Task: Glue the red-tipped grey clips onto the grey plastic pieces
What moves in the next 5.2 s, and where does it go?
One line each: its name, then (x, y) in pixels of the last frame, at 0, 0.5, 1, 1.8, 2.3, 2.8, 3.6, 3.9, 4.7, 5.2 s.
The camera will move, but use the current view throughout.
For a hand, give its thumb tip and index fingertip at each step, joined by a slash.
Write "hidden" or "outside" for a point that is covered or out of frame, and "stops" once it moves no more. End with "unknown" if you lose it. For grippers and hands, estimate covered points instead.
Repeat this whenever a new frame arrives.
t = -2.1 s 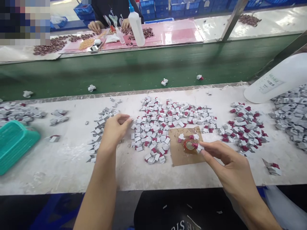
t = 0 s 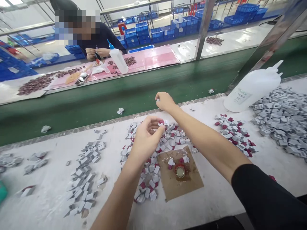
red-tipped grey clip: (161, 123) (178, 97) (94, 117) stops
red-tipped grey clip: (158, 100) (204, 107) (205, 156) (196, 194) (209, 185) (184, 180) (192, 181) (190, 181) (154, 155) (163, 165)
red-tipped grey clip: (211, 91) (211, 91) (211, 91) (211, 91) (211, 91) (211, 91) (211, 91) (211, 91) (148, 106) (168, 108)
red-tipped grey clip: hidden hidden hidden hidden hidden hidden (212, 110) (212, 110) (212, 110) (186, 87)
grey plastic piece: (160, 125) (177, 98) (93, 118) stops
grey plastic piece: hidden hidden hidden hidden (109, 176) (121, 186) (177, 171) (182, 172) (150, 155) (157, 166)
left hand: (164, 125)/(162, 122) (180, 95)/(175, 94) (175, 109)/(175, 107) (146, 191)/(148, 181) (103, 190)/(104, 184) (122, 194)/(122, 187) (181, 185)/(179, 176) (188, 186)/(185, 179) (156, 162)/(151, 158) (161, 168)/(159, 168)
right hand: (151, 99)/(154, 96) (201, 105)/(202, 104) (205, 155)/(205, 149) (203, 194)/(200, 187) (214, 188)/(210, 182) (192, 181)/(183, 180) (193, 182)/(190, 174) (191, 183)/(188, 177) (147, 110)/(142, 106) (181, 92)/(185, 86)

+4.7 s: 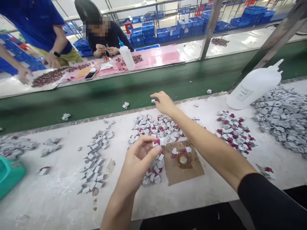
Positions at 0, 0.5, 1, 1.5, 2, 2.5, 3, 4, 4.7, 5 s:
red-tipped grey clip: (159, 142) (167, 152) (180, 106) (184, 94) (171, 97) stops
red-tipped grey clip: (153, 101) (174, 103) (193, 105) (211, 107) (207, 120) (210, 145) (212, 166) (186, 166) (190, 163) (188, 167)
red-tipped grey clip: (209, 91) (190, 84) (202, 85) (213, 86) (224, 86) stops
grey plastic piece: (155, 144) (161, 155) (178, 107) (183, 95) (171, 98) stops
grey plastic piece: hidden hidden hidden hidden hidden hidden (107, 179) (129, 179) (181, 160) (182, 163)
left hand: (163, 145)/(158, 143) (166, 151)/(164, 153) (181, 107)/(179, 106) (187, 91)/(181, 91) (202, 125)/(202, 122) (158, 174)/(159, 168) (105, 182)/(107, 179) (132, 180)/(128, 177) (187, 161)/(189, 157) (189, 165)/(190, 159)
right hand: (153, 103)/(149, 100) (185, 88)/(189, 83) (190, 98)/(194, 93) (209, 108)/(207, 106) (204, 124)/(202, 117) unknown

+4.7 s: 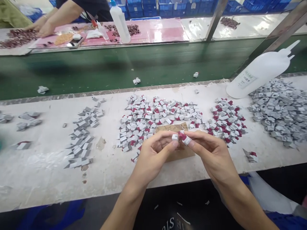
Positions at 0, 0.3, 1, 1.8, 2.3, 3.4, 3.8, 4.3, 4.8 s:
red-tipped grey clip: (185, 138) (181, 143) (167, 112) (179, 78) (106, 84) stops
red-tipped grey clip: (196, 75) (196, 75) (181, 75) (213, 111) (202, 143) (179, 145) (179, 144) (190, 141) (190, 143)
grey plastic piece: (175, 137) (175, 141) (165, 114) (178, 79) (105, 84) stops
grey plastic piece: hidden hidden hidden hidden hidden (114, 161) (116, 160) (180, 140) (183, 142)
left hand: (180, 140)/(182, 136) (182, 144)/(183, 139) (169, 109)/(170, 107) (184, 71)/(181, 71) (201, 142)/(203, 147) (118, 162)/(111, 164) (120, 160)/(114, 160) (186, 142)/(183, 138) (190, 145)/(188, 140)
right hand: (187, 139)/(184, 134) (182, 144)/(178, 138) (177, 79)/(175, 71) (208, 114)/(207, 113) (199, 149)/(201, 143) (185, 146)/(178, 145) (184, 145)/(177, 145) (194, 141)/(190, 136) (190, 144)/(188, 139)

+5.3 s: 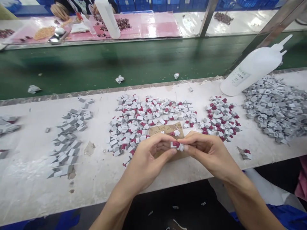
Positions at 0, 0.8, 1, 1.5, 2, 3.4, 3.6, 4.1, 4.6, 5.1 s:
red-tipped grey clip: (179, 146) (166, 73) (175, 67) (124, 85) stops
red-tipped grey clip: (177, 76) (183, 68) (190, 96) (204, 125) (185, 155) (193, 156) (191, 158) (171, 151) (169, 150) (181, 151)
grey plastic piece: (174, 145) (164, 74) (174, 68) (123, 86) stops
grey plastic piece: hidden hidden hidden hidden hidden hidden (106, 154) (103, 157) (109, 166) (148, 153)
left hand: (179, 148)/(180, 144) (164, 81)/(162, 77) (174, 74)/(172, 72) (178, 81)/(176, 78) (186, 150)/(183, 149) (97, 163)/(97, 154) (106, 155)/(107, 150) (100, 164)/(102, 160) (110, 170)/(108, 166) (152, 158)/(147, 152)
right hand: (180, 147)/(175, 144) (178, 70)/(175, 68) (187, 99)/(185, 99) (204, 126)/(197, 123) (194, 148)/(188, 141) (198, 158)/(196, 152) (196, 159)/(194, 155) (181, 150)/(173, 148) (179, 149)/(171, 149) (188, 148)/(185, 143)

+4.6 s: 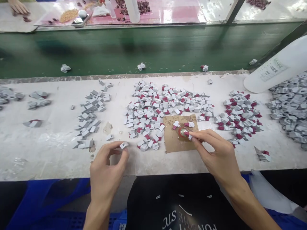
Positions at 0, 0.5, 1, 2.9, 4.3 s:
red-tipped grey clip: (188, 135) (204, 134) (200, 135) (172, 71) (123, 69)
grey plastic piece: (124, 146) (164, 136) (187, 132) (171, 71) (122, 69)
left hand: (126, 148)/(124, 144) (170, 140)/(164, 134) (197, 132)/(200, 132) (175, 61)/(170, 60) (193, 61)/(189, 57)
right hand: (195, 137)/(187, 136) (208, 135)/(205, 131) (208, 135)/(206, 131) (197, 65)/(201, 61) (204, 97)/(202, 98)

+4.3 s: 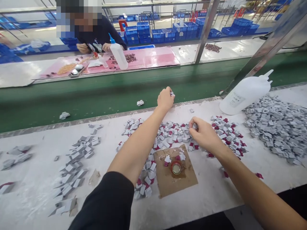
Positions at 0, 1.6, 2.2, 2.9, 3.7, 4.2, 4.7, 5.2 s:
red-tipped grey clip: hidden hidden (203, 184) (206, 178) (210, 177) (189, 175) (184, 173) (183, 173)
grey plastic piece: hidden hidden (80, 181) (150, 218) (160, 215) (167, 210) (168, 210) (175, 201)
glued grey and red clip assembly: (172, 95) (156, 98) stops
glued grey and red clip assembly: (194, 127) (174, 104) stops
left hand: (176, 96)/(172, 93) (118, 187)/(114, 176) (81, 182)/(81, 177) (150, 223)/(153, 212) (159, 220)/(162, 215) (165, 214)/(169, 209) (166, 212)/(172, 206) (176, 205)/(177, 197)

